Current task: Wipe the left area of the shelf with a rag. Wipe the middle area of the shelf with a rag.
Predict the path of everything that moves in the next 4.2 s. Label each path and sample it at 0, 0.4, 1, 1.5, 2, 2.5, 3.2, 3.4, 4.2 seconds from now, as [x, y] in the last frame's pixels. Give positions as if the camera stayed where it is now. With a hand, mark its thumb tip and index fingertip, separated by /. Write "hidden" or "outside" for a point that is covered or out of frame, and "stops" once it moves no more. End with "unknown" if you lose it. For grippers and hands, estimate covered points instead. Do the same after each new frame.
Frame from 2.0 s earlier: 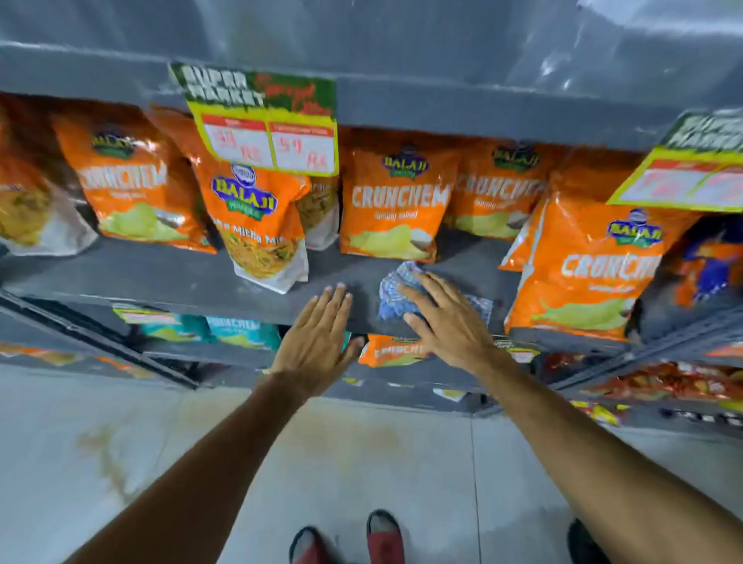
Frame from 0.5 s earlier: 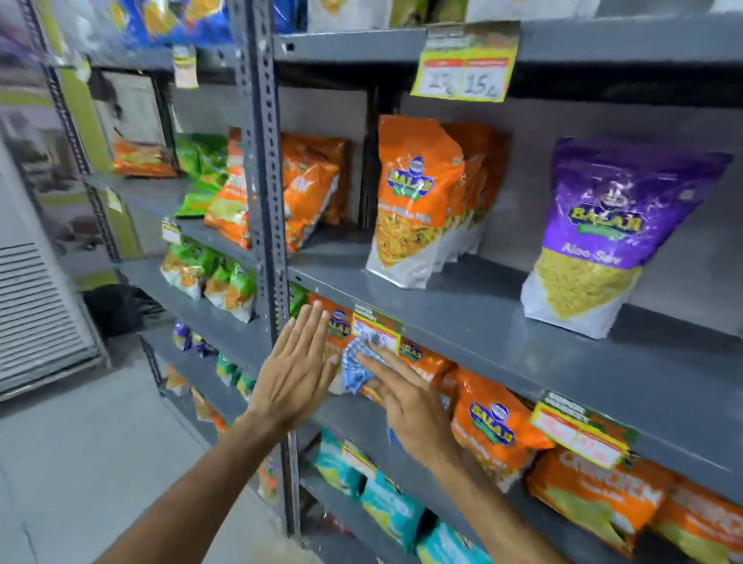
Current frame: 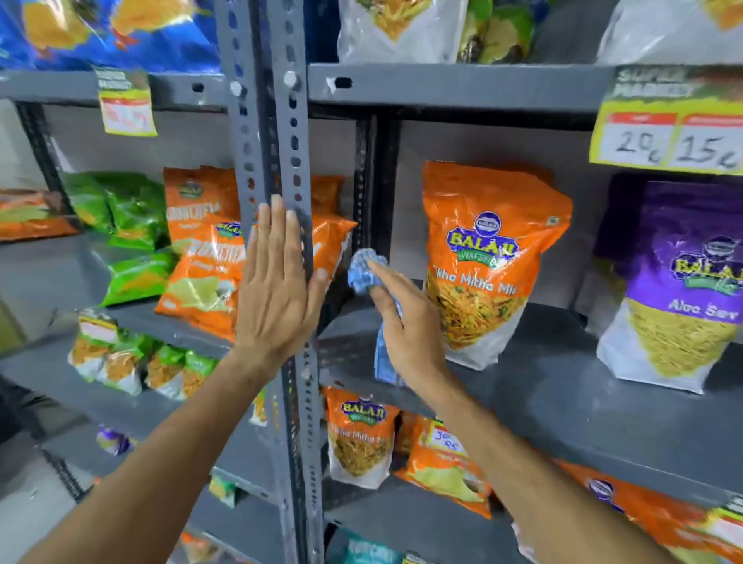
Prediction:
blue checkered rag: [376, 305] [382, 283] [385, 320] [386, 297] [379, 332] [371, 317] [377, 348] [375, 380] [564, 432]
left hand: [316, 264]/[283, 212] [316, 254]/[285, 205] [317, 255]/[287, 205] [316, 254]/[287, 206] [314, 253]/[289, 206] [315, 253]/[287, 205] [314, 255]/[289, 207] [314, 254]/[288, 206] [423, 368]/[392, 326]
right hand: [377, 289]/[372, 261] [381, 257]/[381, 251] [355, 300]/[353, 304] [381, 279]/[385, 275] [353, 301]/[353, 305] [369, 281]/[356, 278] [348, 314]/[341, 315] [347, 357]/[323, 348] [538, 386]/[512, 363]

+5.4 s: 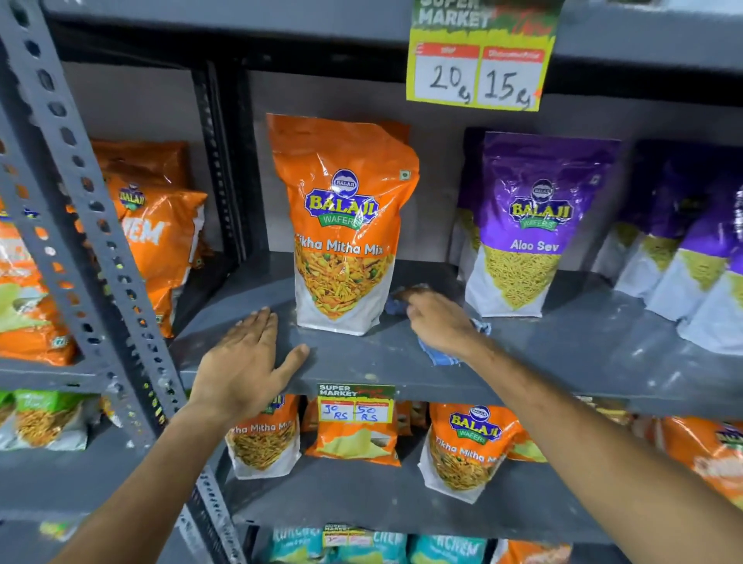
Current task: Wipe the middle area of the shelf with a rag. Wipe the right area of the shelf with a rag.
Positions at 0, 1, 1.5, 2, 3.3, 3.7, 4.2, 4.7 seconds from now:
blue checkered rag: [437, 335] [435, 380] [445, 381] [420, 378] [567, 289] [603, 334] [595, 327] [543, 332]
left hand: [303, 345]/[269, 314] [306, 345]/[268, 313] [304, 346]/[269, 313] [298, 347]/[267, 314] [505, 398]/[456, 317] [512, 397]/[455, 319] stops
right hand: [413, 312]/[390, 297] [412, 341]/[390, 327] [424, 344]/[402, 327] [398, 356]/[382, 336] [540, 270]/[528, 269] [583, 312]/[560, 304] [566, 311]/[563, 301] [515, 317]/[511, 305]

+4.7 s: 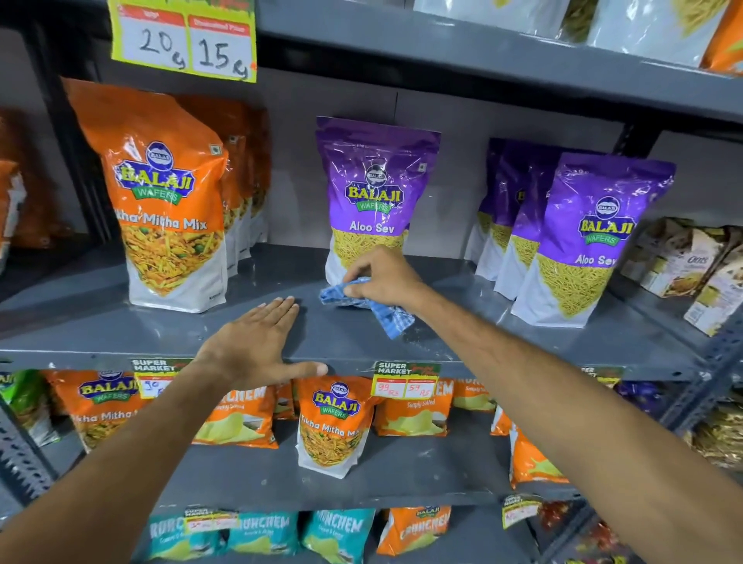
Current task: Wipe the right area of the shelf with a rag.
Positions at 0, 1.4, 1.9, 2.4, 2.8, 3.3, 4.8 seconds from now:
blue checkered rag: [374, 307] [427, 333] [478, 342] [379, 375] [482, 364] [659, 378] [641, 351]
left hand: [323, 367]/[297, 299] [322, 366]/[297, 299] [323, 366]/[299, 298] [323, 367]/[297, 297] [394, 401]/[381, 315] [580, 359]/[502, 295] [562, 369]/[498, 304]
right hand: [348, 292]/[347, 282] [408, 312]/[396, 299] [460, 313]/[450, 303] [363, 357]/[349, 339] [460, 343]/[451, 327] [649, 359]/[631, 340] [635, 334]/[605, 312]

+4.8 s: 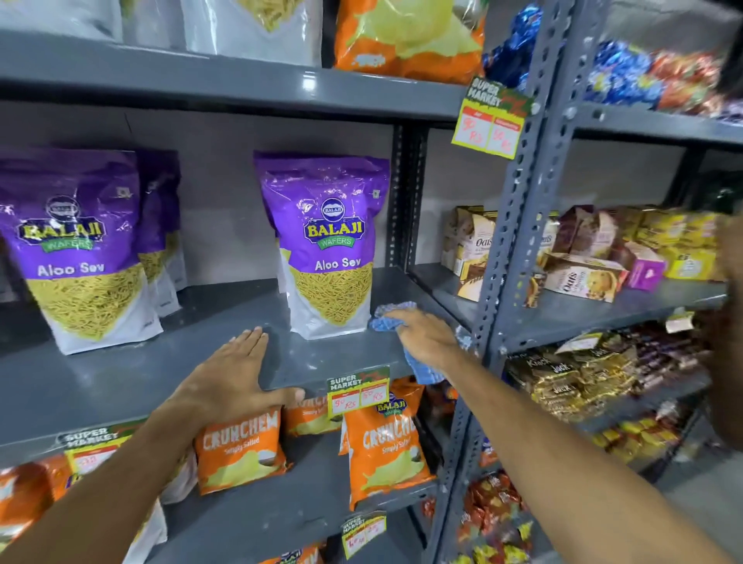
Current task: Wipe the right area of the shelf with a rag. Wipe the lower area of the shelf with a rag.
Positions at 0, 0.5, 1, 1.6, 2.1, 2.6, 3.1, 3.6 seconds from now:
blue checkered rag: [416, 343] [435, 361] [409, 303] [402, 296] [420, 349] [316, 389] [168, 432] [235, 526]
left hand: [303, 388]/[265, 325] [300, 390]/[265, 327] [299, 390]/[264, 324] [299, 392]/[267, 326] [300, 392]/[265, 327] [285, 408]/[248, 330] [125, 495]/[86, 423] outside/[160, 545]
right hand: [406, 328]/[382, 311] [430, 340]/[413, 319] [395, 288]/[384, 281] [369, 273]/[365, 269] [412, 334]/[393, 317] [308, 380]/[298, 351] [137, 423]/[109, 399] [234, 530]/[194, 527]

